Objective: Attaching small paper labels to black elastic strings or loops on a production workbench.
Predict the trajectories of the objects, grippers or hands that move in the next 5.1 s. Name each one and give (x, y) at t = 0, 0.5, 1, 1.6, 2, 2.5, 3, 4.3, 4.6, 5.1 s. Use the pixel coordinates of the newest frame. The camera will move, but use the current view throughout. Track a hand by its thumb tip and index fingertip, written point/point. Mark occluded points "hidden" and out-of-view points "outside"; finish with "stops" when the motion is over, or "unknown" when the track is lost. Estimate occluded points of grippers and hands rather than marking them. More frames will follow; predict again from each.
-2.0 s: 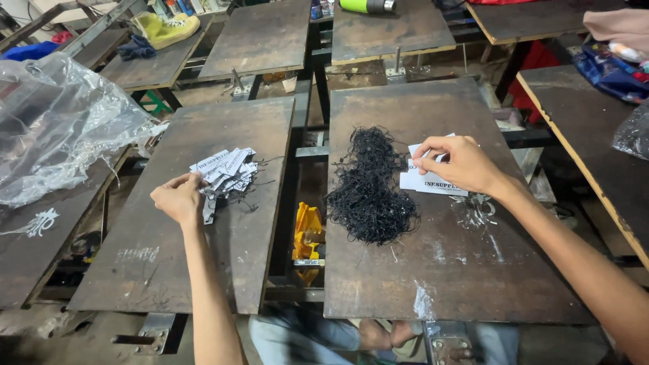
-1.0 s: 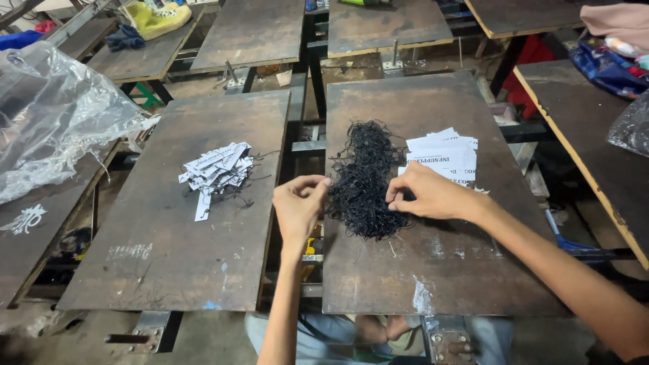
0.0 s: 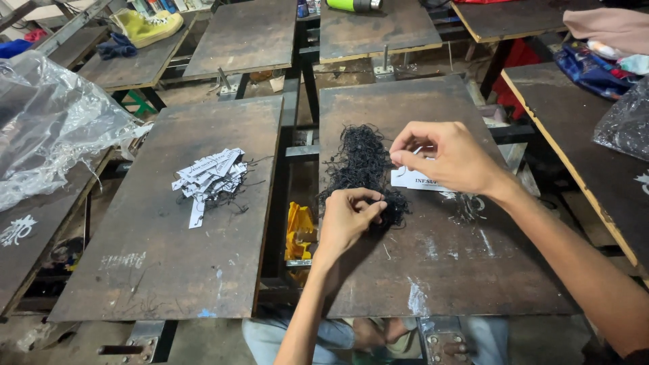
white printed paper label: (425, 180) (425, 180) (425, 180) (425, 180) (425, 180) (425, 180) (425, 180) (420, 178) (407, 180) (400, 186)
black elastic string: (396, 168) (390, 163) (393, 149) (391, 150) (388, 152) (387, 171) (379, 182) stops
left hand: (382, 207)/(383, 199) (374, 204)/(375, 201) (377, 208)/(372, 201) (371, 207)/(369, 201) (375, 207)/(362, 194) (391, 178)/(393, 164) (378, 182)/(380, 181) stops
right hand: (398, 157)/(394, 154) (406, 150)/(401, 147) (413, 144)/(406, 139) (409, 140)/(402, 135) (405, 148)/(399, 140) (394, 168)/(389, 164) (420, 183)/(419, 176) (420, 170)/(415, 161) (394, 181)/(386, 175) (389, 185)/(383, 183)

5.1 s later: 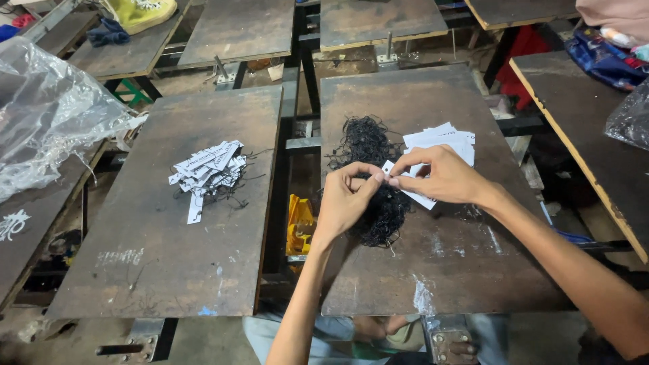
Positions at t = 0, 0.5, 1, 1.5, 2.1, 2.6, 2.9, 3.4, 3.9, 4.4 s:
white printed paper label: (410, 185) (412, 175) (412, 176) (411, 175) (408, 173) (408, 165) (411, 164) (416, 176) (408, 166) (390, 144)
black elastic string: (383, 179) (379, 177) (380, 175) (381, 173) (380, 170) (382, 155) (388, 139) (402, 120) (397, 145) (364, 151)
left hand: (380, 177)/(383, 177) (373, 176)/(379, 171) (375, 173)/(378, 168) (376, 175)/(381, 172) (378, 173)/(381, 170) (376, 172)/(378, 171) (375, 171)/(376, 174) (381, 178)/(381, 181) (372, 174)/(373, 174) (358, 157)/(362, 158)
right hand: (395, 181)/(388, 179) (397, 176)/(395, 161) (390, 175)/(389, 163) (388, 174)/(388, 163) (386, 168)/(383, 168) (388, 150)/(389, 149) (402, 114)/(406, 110) (424, 77)/(425, 77) (428, 126)/(431, 123) (418, 158)/(424, 154)

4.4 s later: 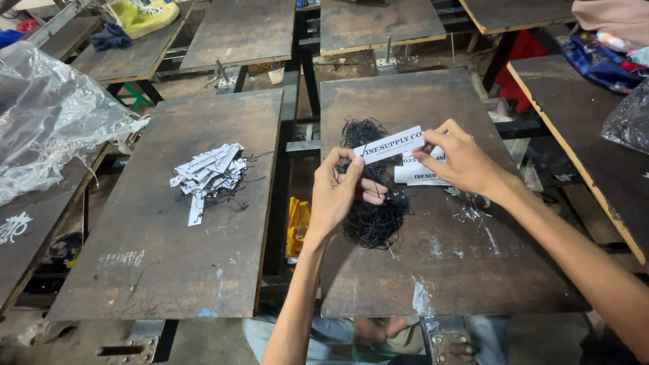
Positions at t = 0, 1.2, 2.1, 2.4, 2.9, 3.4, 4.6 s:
white printed paper label: (389, 146) (398, 169) (388, 153) (394, 164) (398, 166) (389, 169) (194, 166)
black elastic string: (364, 153) (390, 159) (392, 172) (388, 166) (388, 166) (381, 169) hidden
left hand: (358, 159)/(362, 160) (369, 169)/(371, 174) (356, 162)/(360, 165) (363, 168)/(367, 171) (368, 169)/(366, 167) (354, 169)/(359, 169) (169, 179)/(166, 180)
right hand: (417, 160)/(423, 157) (422, 151)/(421, 144) (420, 176)/(420, 174) (420, 154)/(419, 154) (421, 149)/(414, 144) (415, 157)/(406, 153) (413, 159)/(405, 157)

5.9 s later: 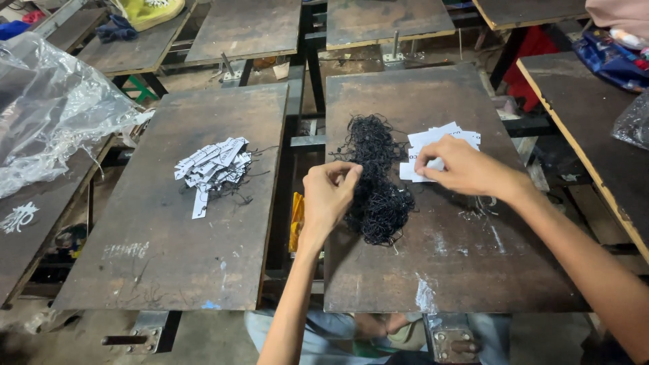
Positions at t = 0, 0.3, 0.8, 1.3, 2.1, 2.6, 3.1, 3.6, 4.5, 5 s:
white printed paper label: hidden hidden hidden hidden (438, 180) (435, 163) (422, 162) (423, 160) (409, 157) (407, 159)
black elastic string: (413, 170) (405, 158) (405, 143) (405, 162) (394, 159) (389, 159) (386, 166) (392, 163) (390, 154) (401, 118)
white printed paper label: (431, 173) (435, 192) stops
left hand: (358, 170)/(360, 169) (396, 170)/(395, 158) (407, 153)/(409, 146) (403, 164)/(407, 157) (389, 159)/(395, 151) (382, 159)/(390, 151) (387, 166)/(395, 154) (392, 175)/(398, 154) (386, 168)/(386, 168) (375, 165)/(375, 173)
right hand: (419, 173)/(421, 175) (418, 154)/(415, 151) (415, 137)/(414, 138) (410, 164)/(409, 159) (438, 181)/(439, 175) (424, 165)/(424, 159) (404, 165)/(408, 157) (407, 160)/(405, 153) (395, 151)/(397, 149) (423, 91)/(426, 93)

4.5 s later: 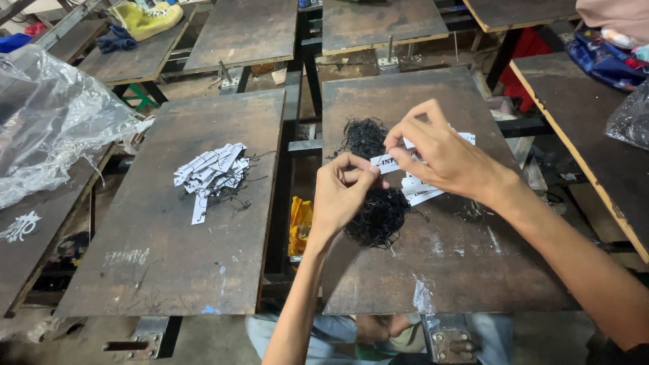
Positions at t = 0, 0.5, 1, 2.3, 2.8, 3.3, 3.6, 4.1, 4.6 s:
white printed paper label: (403, 159) (399, 162) (392, 152) (373, 150) (378, 158) (374, 157) (367, 158) (273, 145) (195, 157)
black elastic string: (383, 156) (393, 121) (393, 114) (372, 165) (375, 158) (367, 160) (341, 163) hidden hidden
left hand: (380, 170)/(380, 170) (369, 168)/(369, 175) (363, 163)/(360, 171) (348, 158)/(351, 159) (351, 164)/(355, 165) (345, 162)/(351, 166) (338, 164)/(343, 166) (251, 161)/(255, 161) (176, 170)/(178, 171)
right hand: (389, 153)/(391, 151) (415, 94)/(417, 96) (420, 92)/(423, 91) (401, 157)/(402, 159) (410, 120)/(415, 118) (399, 149)/(399, 149) (400, 142)/(399, 146) (396, 149)/(393, 152) (409, 153)/(406, 157)

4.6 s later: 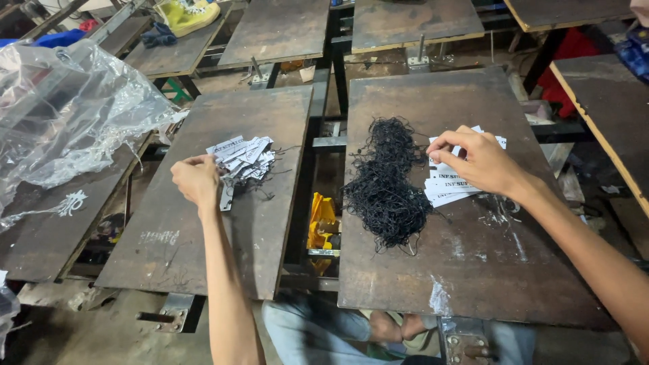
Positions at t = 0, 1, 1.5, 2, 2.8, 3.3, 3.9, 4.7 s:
white printed paper label: hidden hidden hidden (462, 185) (459, 177) (445, 168) (433, 170) (429, 168)
black elastic string: hidden (438, 213) (427, 186) (413, 191) (394, 174) (404, 175) (396, 173) (404, 170)
left hand: (208, 160)/(209, 161) (359, 180)/(357, 177) (429, 170)/(435, 178) (397, 146)/(401, 141) (392, 164)/(388, 151) (396, 170)/(394, 162) (396, 169)/(400, 168) (398, 173)/(403, 168)
right hand: (435, 153)/(432, 157) (452, 211)/(462, 220) (428, 198)/(435, 201) (428, 232)/(439, 237) (458, 183)/(456, 182) (432, 170)/(431, 158) (414, 168)/(416, 160) (415, 171)/(411, 165)

